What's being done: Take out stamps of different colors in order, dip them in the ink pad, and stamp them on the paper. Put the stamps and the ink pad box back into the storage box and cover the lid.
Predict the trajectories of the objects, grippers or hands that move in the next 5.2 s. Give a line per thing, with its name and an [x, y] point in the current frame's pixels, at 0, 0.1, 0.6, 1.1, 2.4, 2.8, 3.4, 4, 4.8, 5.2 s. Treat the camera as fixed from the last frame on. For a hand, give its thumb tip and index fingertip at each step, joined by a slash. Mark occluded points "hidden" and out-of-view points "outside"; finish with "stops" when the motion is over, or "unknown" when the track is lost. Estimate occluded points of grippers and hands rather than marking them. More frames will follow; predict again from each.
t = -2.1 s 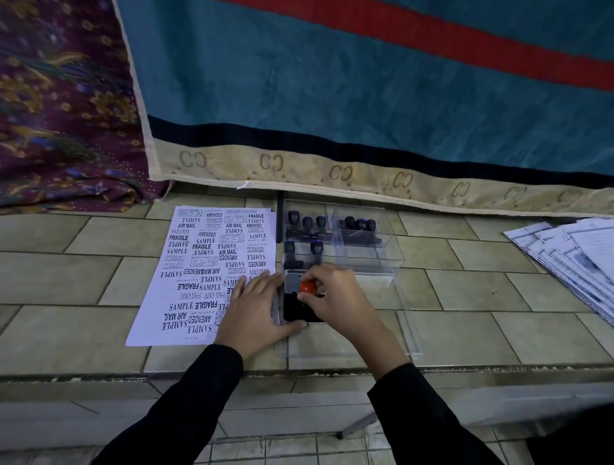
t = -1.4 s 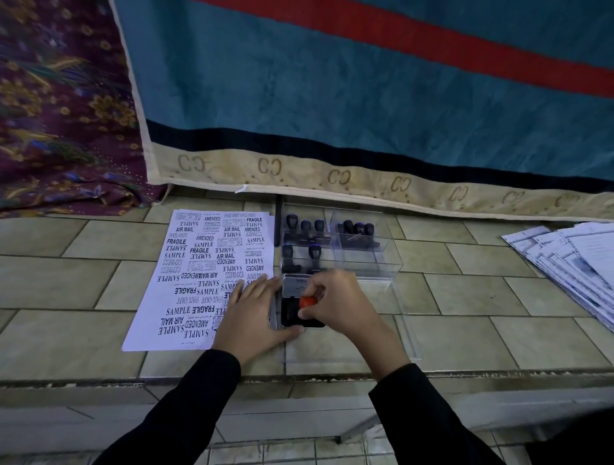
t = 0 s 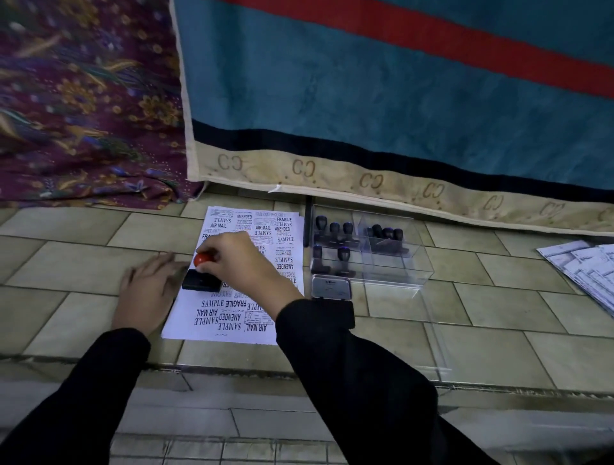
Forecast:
red-handled rubber stamp: [202, 271] [198, 274] [196, 278] [193, 283] [321, 202] [346, 240] [337, 247] stops
left hand: [177, 274]/[183, 266] [173, 279]/[182, 267] [171, 279]/[181, 268] [170, 280]/[179, 269] [163, 282]/[186, 266] [162, 282]/[185, 266] [242, 268]/[240, 250] [334, 331]/[309, 275] [332, 324]/[309, 277] [334, 337]/[310, 278]
right hand: [202, 265]/[203, 252] [197, 269]/[198, 258] [195, 272]/[196, 264] [195, 280]/[195, 273] [329, 193]/[334, 187] [348, 228]/[351, 224] [338, 239]/[342, 240] [357, 270]/[356, 275] [351, 286]/[351, 281] [352, 325]/[347, 311]

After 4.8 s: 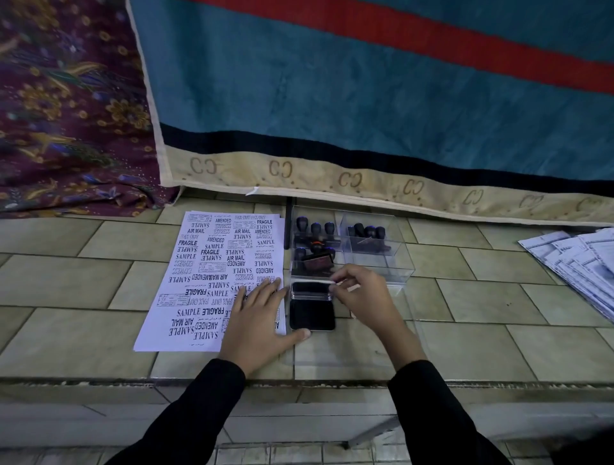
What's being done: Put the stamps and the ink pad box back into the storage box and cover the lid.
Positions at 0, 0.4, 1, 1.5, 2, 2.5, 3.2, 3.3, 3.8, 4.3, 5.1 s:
Artline ink pad box: [312, 307] [311, 313] [317, 310] [385, 245] [372, 260] stops
clear plastic box lid: [353, 329] [353, 329] [353, 329] [353, 329] [353, 329] [353, 329] [351, 323] [352, 322] [357, 235] [349, 236] [350, 236]
left hand: [311, 328]/[289, 280] [313, 341]/[289, 281] [313, 341]/[289, 281] [312, 340]/[289, 281] [302, 317]/[291, 282] [290, 292]/[287, 281] [289, 302]/[284, 305] [289, 305]/[285, 306] [291, 233]/[292, 216] [293, 232]/[290, 225] [296, 234]/[296, 227]
right hand: [330, 287]/[330, 282] [333, 327]/[327, 314] [317, 322]/[311, 289] [385, 258]/[381, 235] [376, 272]/[371, 254] [378, 253]/[374, 251] [415, 314]/[417, 318] [417, 316]/[428, 325] [416, 239]/[412, 222] [403, 240]/[399, 236] [403, 239]/[398, 235]

